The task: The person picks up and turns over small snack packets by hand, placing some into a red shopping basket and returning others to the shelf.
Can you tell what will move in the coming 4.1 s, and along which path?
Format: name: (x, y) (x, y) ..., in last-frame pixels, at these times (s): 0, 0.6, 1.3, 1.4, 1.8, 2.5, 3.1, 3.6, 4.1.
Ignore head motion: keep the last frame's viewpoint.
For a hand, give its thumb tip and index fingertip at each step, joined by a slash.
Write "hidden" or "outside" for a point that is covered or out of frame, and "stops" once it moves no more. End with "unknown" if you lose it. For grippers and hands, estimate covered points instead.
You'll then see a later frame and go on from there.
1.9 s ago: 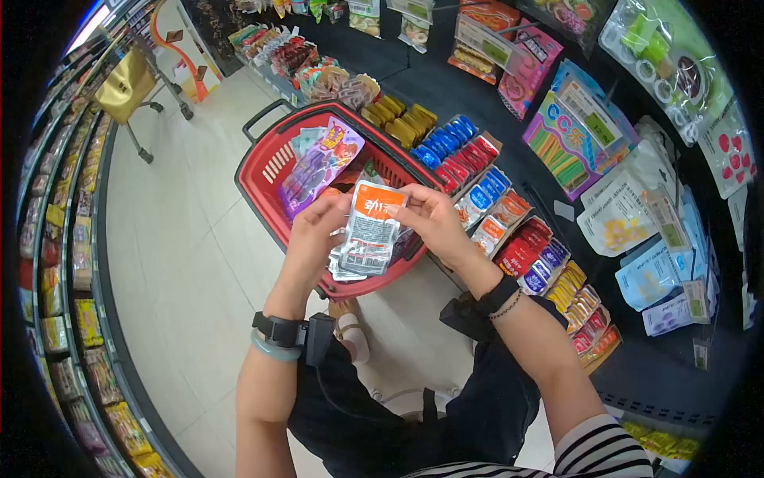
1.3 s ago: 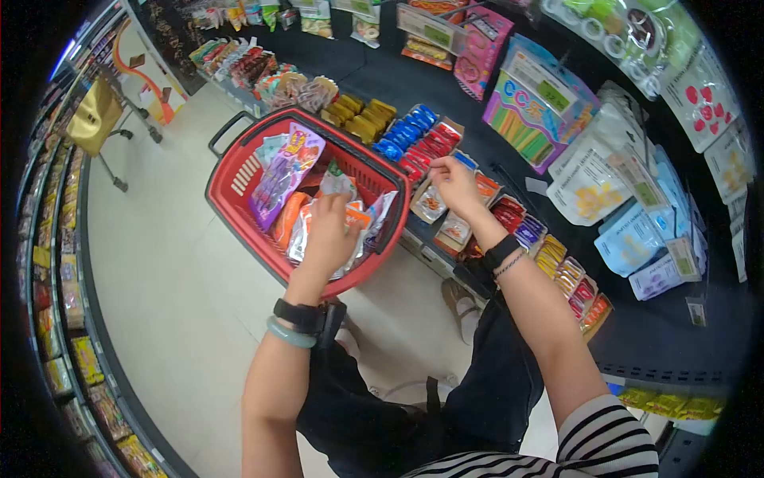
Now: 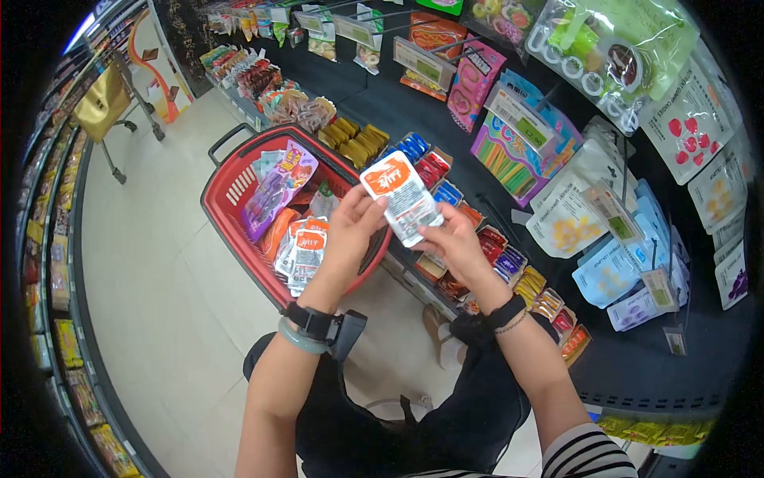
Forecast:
orange and silver snack packet: (401, 198) (379, 231) (381, 235) (382, 234) (388, 227) (366, 228) (339, 255) stops
orange and silver snack packet: hidden hidden hidden hidden hidden hidden (449, 246) (446, 240) (453, 230)
left hand: (381, 198)/(385, 185) (375, 221)/(377, 212) (374, 221)/(371, 223) (377, 219)/(373, 221) (390, 235)/(391, 232) (356, 205)/(359, 203) (344, 234)/(333, 201) (440, 261)/(442, 260) (444, 228)/(441, 222)
right hand: (422, 225)/(418, 211) (393, 215)/(388, 212) (386, 215)/(390, 217) (387, 214)/(390, 216) (396, 204)/(401, 205) (369, 221)/(366, 208) (381, 239)/(386, 241) (458, 232)/(458, 226) (459, 233)/(453, 218)

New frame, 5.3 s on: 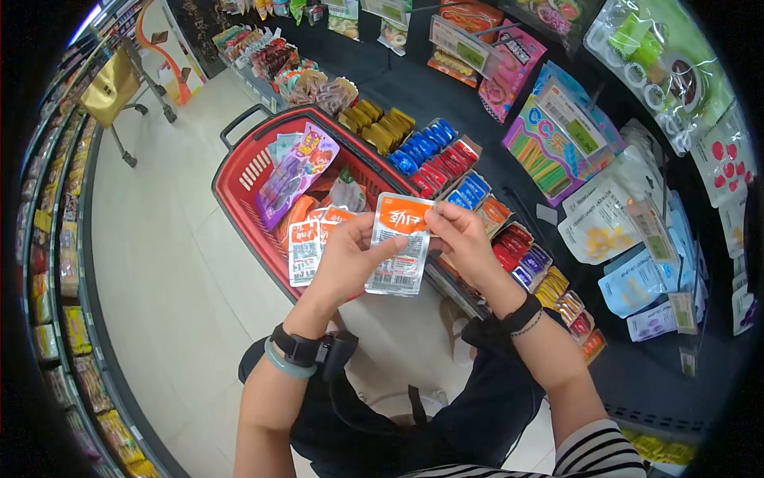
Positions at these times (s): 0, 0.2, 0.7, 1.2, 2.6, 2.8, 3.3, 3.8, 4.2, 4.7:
orange and silver snack packet: (399, 245) (404, 246) (373, 235) (347, 241) stops
orange and silver snack packet: hidden hidden hidden hidden (483, 220) (477, 213) (414, 225) (319, 242) (336, 237) (308, 240)
left hand: (406, 244)/(406, 226) (407, 245)/(408, 224) (378, 234)/(376, 212) (340, 254)/(333, 215) (479, 224)/(479, 212) (472, 203)/(469, 191) (401, 224)/(401, 199) (311, 233)/(303, 207) (355, 231)/(351, 199) (477, 253)/(481, 226)
right hand: (432, 212)/(417, 218) (434, 209)/(421, 218) (399, 204)/(389, 215) (362, 234)/(366, 218) (484, 206)/(482, 203) (503, 186)/(504, 173) (436, 209)/(430, 206) (335, 223)/(336, 202) (387, 218)/(396, 199) (493, 224)/(495, 214)

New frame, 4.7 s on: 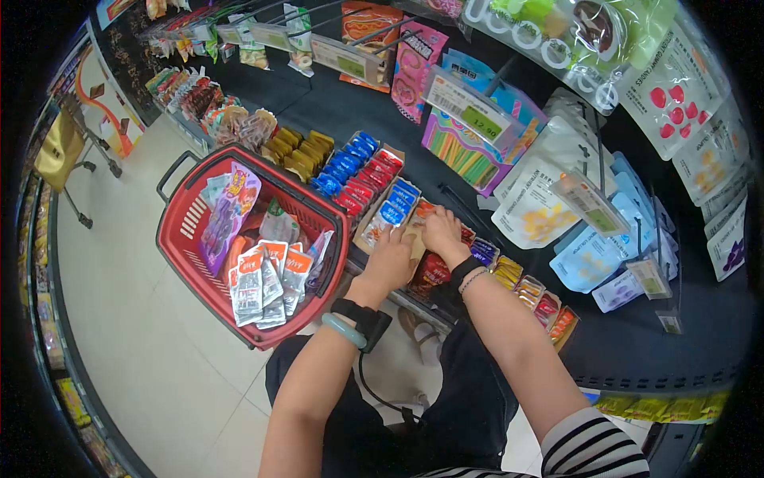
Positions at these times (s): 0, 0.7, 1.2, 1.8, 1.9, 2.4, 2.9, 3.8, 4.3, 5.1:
orange and silver snack packet: (421, 217) (374, 228) (258, 285) (221, 279) (233, 280) (267, 264) stops
orange and silver snack packet: hidden hidden hidden hidden hidden hidden hidden (285, 253) (230, 276) (223, 280)
left hand: (413, 262)/(411, 233) (379, 237)/(366, 205) (288, 267)/(303, 248) (246, 278)/(220, 247) (254, 289)/(225, 255) (360, 252)/(350, 214) (415, 248)/(405, 217) (264, 252)/(302, 237) (236, 282)/(231, 260) (211, 274)/(216, 265)
right hand: (427, 227)/(428, 216) (394, 188)/(385, 192) (307, 218)/(299, 217) (256, 279)/(259, 254) (258, 292)/(260, 268) (389, 219)/(395, 200) (417, 248)/(428, 231) (314, 203)/(312, 192) (246, 228)/(235, 241) (233, 261)/(231, 257)

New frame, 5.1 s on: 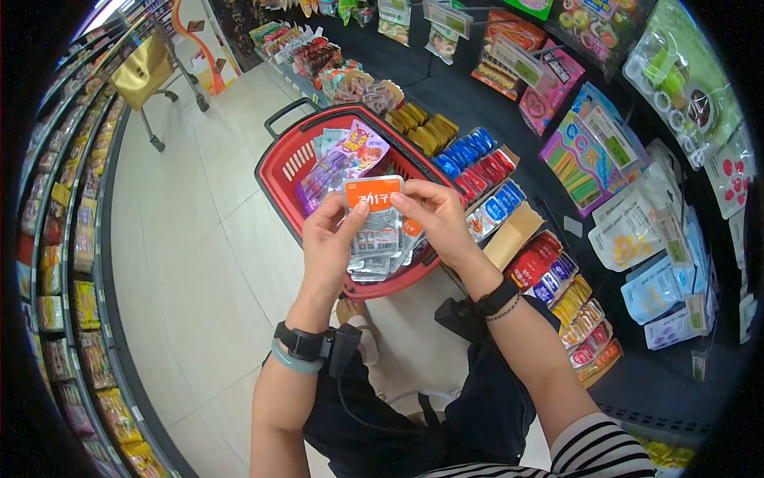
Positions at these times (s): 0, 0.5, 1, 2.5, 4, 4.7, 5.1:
orange and silver snack packet: (426, 212) (426, 212) (426, 212) (426, 212) (423, 202) (546, 232) (564, 228)
orange and silver snack packet: (375, 215) (389, 215) (452, 226) (532, 223) (534, 231) hidden hidden
left hand: (366, 205)/(369, 199) (377, 204)/(380, 197) (410, 189)/(427, 190) (527, 226)/(525, 224) (406, 201)/(403, 187) (507, 235)/(505, 210) (523, 233)/(525, 208)
right hand: (397, 199)/(390, 196) (406, 196)/(401, 194) (456, 192)/(445, 181) (547, 221)/(545, 213) (428, 190)/(428, 181) (546, 222)/(539, 208) (561, 228)/(558, 213)

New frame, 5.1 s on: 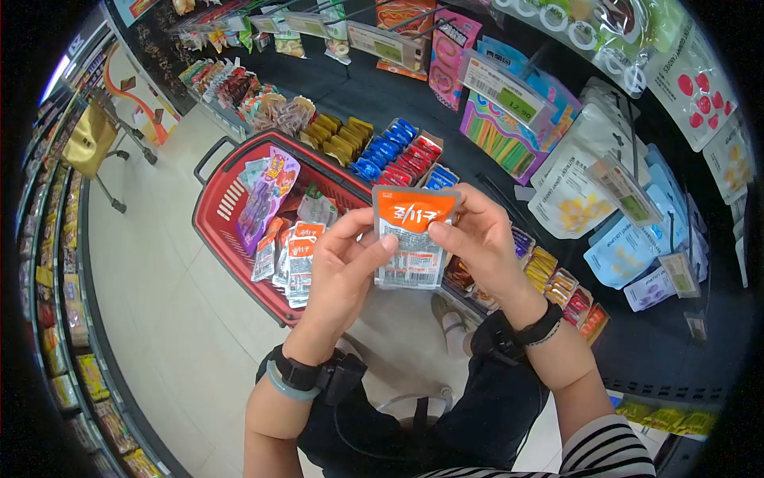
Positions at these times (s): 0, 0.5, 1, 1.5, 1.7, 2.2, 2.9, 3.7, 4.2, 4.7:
orange and silver snack packet: hidden (302, 270) (302, 270) (302, 270) (302, 270) (302, 270) (296, 250) (361, 223) (476, 219) (487, 220)
orange and silver snack packet: (412, 237) (408, 259) (457, 207) (454, 214) (456, 211) (457, 214) (458, 219) hidden hidden hidden
left hand: (394, 242)/(393, 211) (417, 236)/(434, 238) (435, 207)/(440, 210) (443, 226)/(446, 227) (448, 227)/(452, 226) (448, 221)/(451, 219) (318, 274)/(296, 245) (353, 213)/(359, 198) (472, 244)/(434, 203) (481, 249)/(446, 208)
right hand: (436, 227)/(431, 208) (434, 238)/(430, 221) (471, 200)/(473, 199) (464, 210)/(464, 205) (469, 206)/(471, 198) (446, 177)/(444, 170) (311, 245)/(309, 232) (404, 180)/(390, 178) (484, 169)/(452, 170) (495, 179)/(459, 176)

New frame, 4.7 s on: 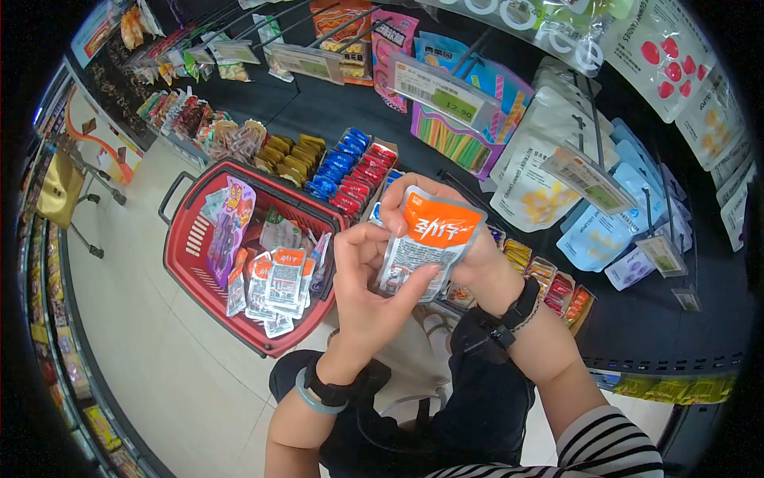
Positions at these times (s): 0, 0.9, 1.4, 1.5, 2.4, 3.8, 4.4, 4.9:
orange and silver snack packet: (285, 276) (285, 276) (285, 276) (285, 276) (285, 276) (334, 231) (397, 226) (395, 211)
orange and silver snack packet: (427, 244) (429, 202) (419, 214) (417, 220) (420, 251) stops
left hand: (433, 268)/(387, 232) (399, 209)/(407, 216) (405, 233)/(410, 234) (410, 236)/(409, 239) (338, 237)/(322, 223) (366, 250)/(323, 225) (381, 219)/(402, 209) (382, 219)/(388, 212)
right hand: (430, 198)/(393, 199) (443, 190)/(445, 185) (432, 201)/(436, 197) (432, 209)/(433, 207) (347, 212)/(346, 210) (350, 220)/(344, 198) (403, 184)/(404, 188) (415, 176)/(411, 187)

